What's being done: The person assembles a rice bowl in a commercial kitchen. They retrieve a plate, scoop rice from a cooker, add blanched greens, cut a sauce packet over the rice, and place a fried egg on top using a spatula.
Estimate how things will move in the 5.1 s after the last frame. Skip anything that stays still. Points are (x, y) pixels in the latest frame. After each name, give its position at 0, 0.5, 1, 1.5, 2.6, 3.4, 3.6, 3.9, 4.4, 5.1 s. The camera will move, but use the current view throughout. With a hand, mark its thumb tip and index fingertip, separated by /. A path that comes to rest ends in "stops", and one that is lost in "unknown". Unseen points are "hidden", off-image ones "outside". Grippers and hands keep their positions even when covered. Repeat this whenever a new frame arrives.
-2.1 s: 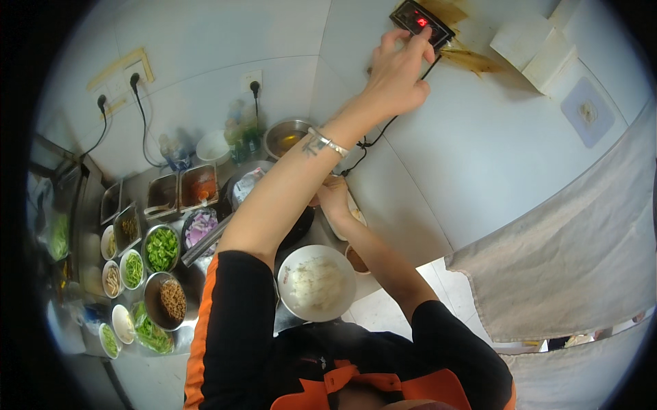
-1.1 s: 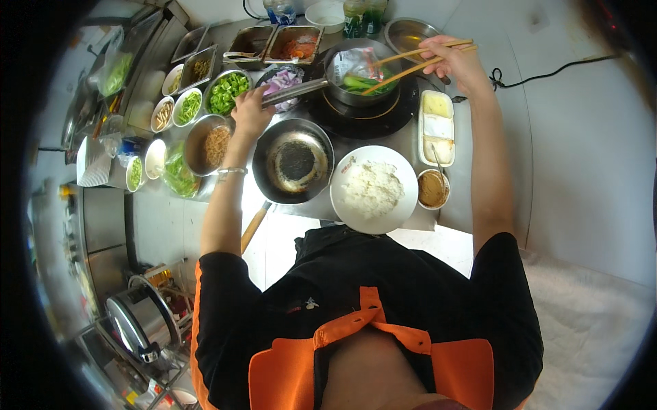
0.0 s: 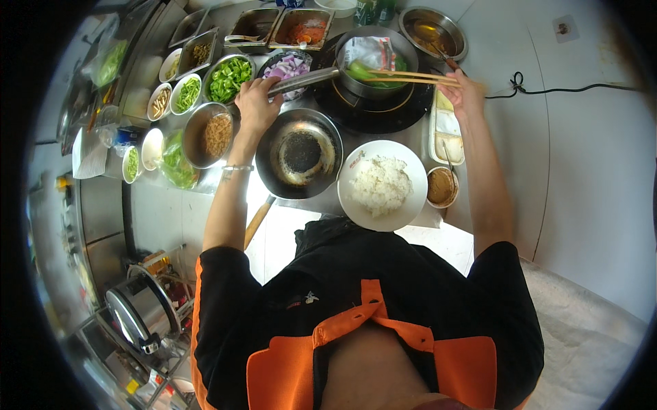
long wooden chopsticks: (413, 77) (431, 82) (444, 83) (442, 174) (433, 187) (432, 54) (445, 51) (447, 41) (437, 47) (430, 45)
bunch of blanched bok choy: (368, 74) (369, 60) (389, 55) (374, 145) (377, 171) stops
left hand: (278, 95)/(278, 80) (267, 95)/(266, 73) (246, 118)/(241, 97) (234, 150)/(228, 130) (249, 152)/(248, 133) (255, 114)/(259, 96) stops
right hand: (456, 69)/(450, 75) (473, 94)/(463, 97) (495, 116)/(486, 114) (506, 193)/(494, 194) (475, 190)/(466, 188) (434, 39)/(433, 45) (453, 34)/(448, 38) (456, 25)/(451, 28) (455, 24)/(451, 29) (448, 11)/(446, 19)

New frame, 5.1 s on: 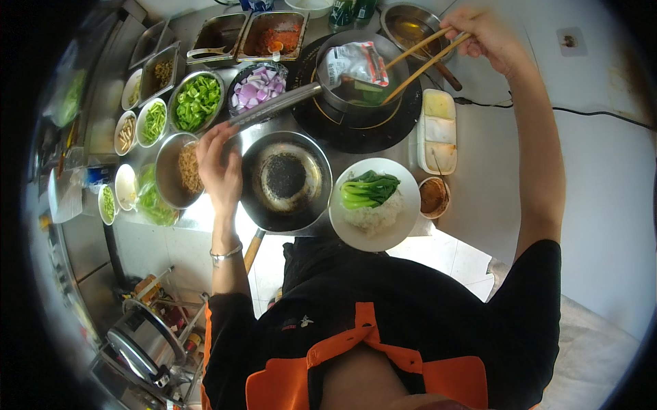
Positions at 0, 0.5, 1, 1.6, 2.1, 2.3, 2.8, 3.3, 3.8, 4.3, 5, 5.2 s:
long wooden chopsticks: (426, 55) (434, 71) (433, 73) (405, 88) (415, 101) (429, 104) (449, 218) (446, 225) (410, 99) (448, 126) (422, 215) (425, 212)
single bok choy stalk: (370, 94) (370, 94) (363, 94) (358, 89) (344, 70) (362, 63) (360, 189) (360, 199) stops
left hand: (233, 149)/(236, 131) (232, 151)/(236, 130) (233, 149)/(236, 130) (234, 147)/(237, 127) (235, 146)/(238, 127) (233, 145)/(237, 125) (234, 139)/(236, 120) (235, 144)/(237, 123) (236, 146)/(238, 127) (236, 145)/(239, 126) (232, 146)/(234, 126) (213, 166)/(211, 146)
right hand: (449, 17)/(445, 25) (456, 49)/(449, 52) (458, 50)/(451, 56) (447, 81)/(444, 84) (457, 111)/(450, 112) (484, 135)/(477, 132) (501, 222)/(490, 222) (483, 223)/(473, 221) (433, 87)/(424, 89) (501, 144)/(491, 141) (461, 215)/(452, 213) (455, 209)/(446, 211)

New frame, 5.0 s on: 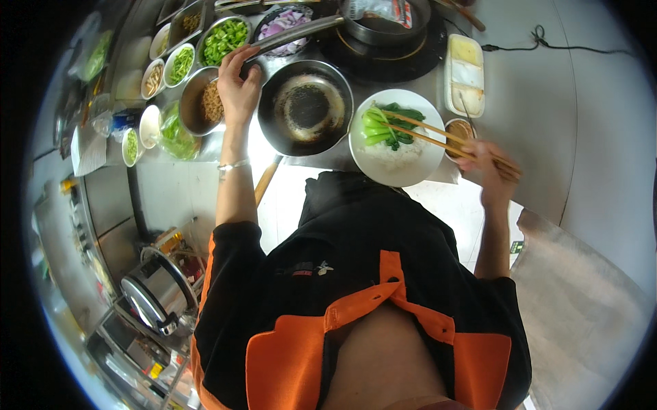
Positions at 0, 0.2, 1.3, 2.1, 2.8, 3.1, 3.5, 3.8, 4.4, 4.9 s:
long wooden chopsticks: (443, 140) (447, 139) (287, 127) stops
red and white sauce packet: (379, 10) (379, 10) (379, 10) (379, 10) (379, 10) (379, 10) (379, 10) (379, 10) (402, 10) outside
yellow-handled scissors: hidden hidden hidden hidden (93, 88) (77, 113) (76, 124) (248, 48) (467, 53) (471, 65)
left hand: (254, 68)/(257, 51) (234, 88)/(233, 69) (228, 141)/(223, 129) (100, 98)/(96, 92) (85, 96)/(83, 99) (68, 125)/(67, 128) (89, 156)/(88, 145) (228, 95)/(231, 77) (398, 17)/(401, 10) outside
right hand: (485, 145)/(476, 143) (479, 138)/(470, 141) (291, 137)/(284, 133) (303, 145)/(284, 129) (308, 166)/(292, 150) (307, 164)/(289, 151) (233, 132)/(229, 129) (228, 82)/(232, 81) (443, 60)/(450, 61) (453, 75)/(464, 78)

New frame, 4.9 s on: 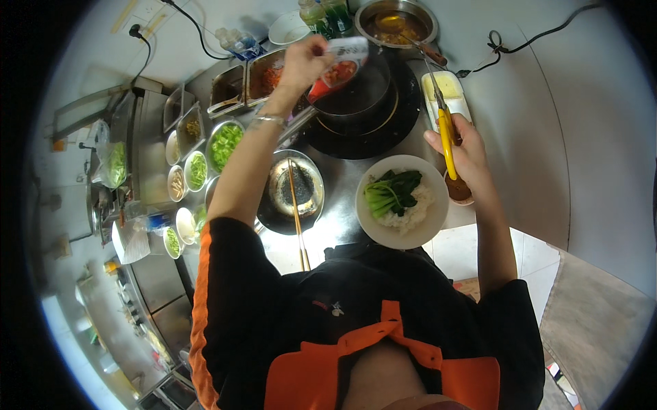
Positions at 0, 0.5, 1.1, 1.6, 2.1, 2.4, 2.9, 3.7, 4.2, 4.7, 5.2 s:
red and white sauce packet: (338, 68) (316, 72) (325, 70) (339, 81) (329, 93) (323, 104) (317, 106) (317, 104) (317, 104) (326, 99) (333, 99)
white top strip of packet: hidden hidden hidden hidden hidden (311, 79) (279, 78) (273, 77) (258, 37) hidden hidden
yellow-handled scissors: (441, 113) (420, 88) (402, 65) (388, 83) (366, 99) (348, 97) (344, 93) (331, 94) (391, 79) (439, 147) (419, 109)
left hand: (332, 56)/(331, 55) (298, 74)/(296, 64) (332, 48)/(331, 43) (336, 69)/(338, 62) (322, 82)/(323, 80) (306, 81)/(309, 75) (272, 74)/(274, 70) (264, 70)/(266, 65) (230, 28)/(229, 24) (306, 95)/(305, 83) (309, 89)/(309, 85)
right hand: (426, 134)/(440, 127) (414, 107)/(440, 85) (402, 88)/(420, 47) (390, 103)/(405, 76) (366, 112)/(390, 94) (348, 114)/(371, 92) (345, 111)/(371, 90) (333, 110)/(358, 88) (378, 94)/(410, 98) (429, 160)/(455, 157) (426, 121)/(438, 116)

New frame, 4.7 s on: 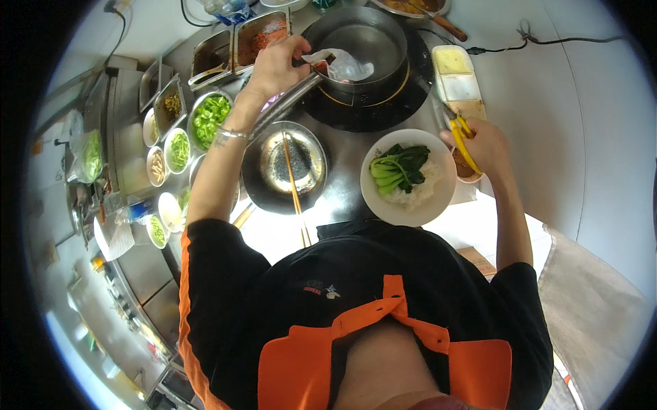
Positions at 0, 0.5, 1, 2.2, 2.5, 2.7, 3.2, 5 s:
red and white sauce packet: (341, 66) (348, 65) (336, 69) (359, 86) (403, 137) (411, 173) (407, 178) (410, 172)
yellow-handled scissors: (455, 125) (430, 82) (387, 171) (319, 156) stops
left hand: (307, 61)/(307, 47) (311, 53)/(310, 50) (298, 39)/(299, 38) (336, 18)/(339, 12) (347, 141)/(328, 100) (405, 204)/(392, 169) (391, 197)/(398, 196) (380, 176)/(385, 166)
right hand: (443, 136)/(467, 135) (436, 95)/(447, 91) (397, 176)/(397, 160) (358, 33)/(358, 22) (418, 117)/(417, 106) (425, 157)/(422, 153) (426, 167)/(417, 151) (425, 163)/(419, 152)

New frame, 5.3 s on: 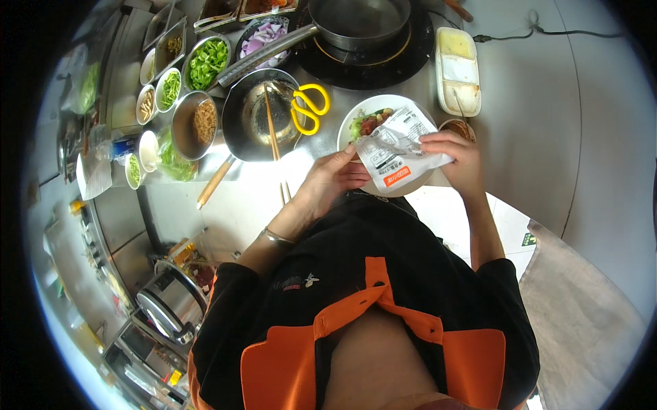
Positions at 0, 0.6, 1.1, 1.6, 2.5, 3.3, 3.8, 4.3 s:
white bowl of rice: (386, 143) (386, 143) (386, 143) (387, 143) (198, 250) (201, 342) (243, 384) (272, 408)
bunch of blanched bok choy: (361, 125) (361, 125) (361, 125) (361, 125) (186, 233) (217, 341) (262, 381) (285, 402)
red and white sauce packet: (400, 149) outside hidden hidden hidden hidden hidden hidden
left hand: (361, 154)/(362, 152) outside outside (160, 72)/(154, 51) (207, 312)/(202, 302) (219, 351)/(220, 349) (257, 378)/(261, 377) (281, 400)/(284, 399)
right hand: (428, 153)/(423, 143) (439, 137)/(439, 114) (451, 183)/(460, 172) (420, 172)/(418, 153) (239, 247)/(226, 227) (193, 320)/(192, 320) (227, 372)/(230, 369) (242, 389)/(243, 385)

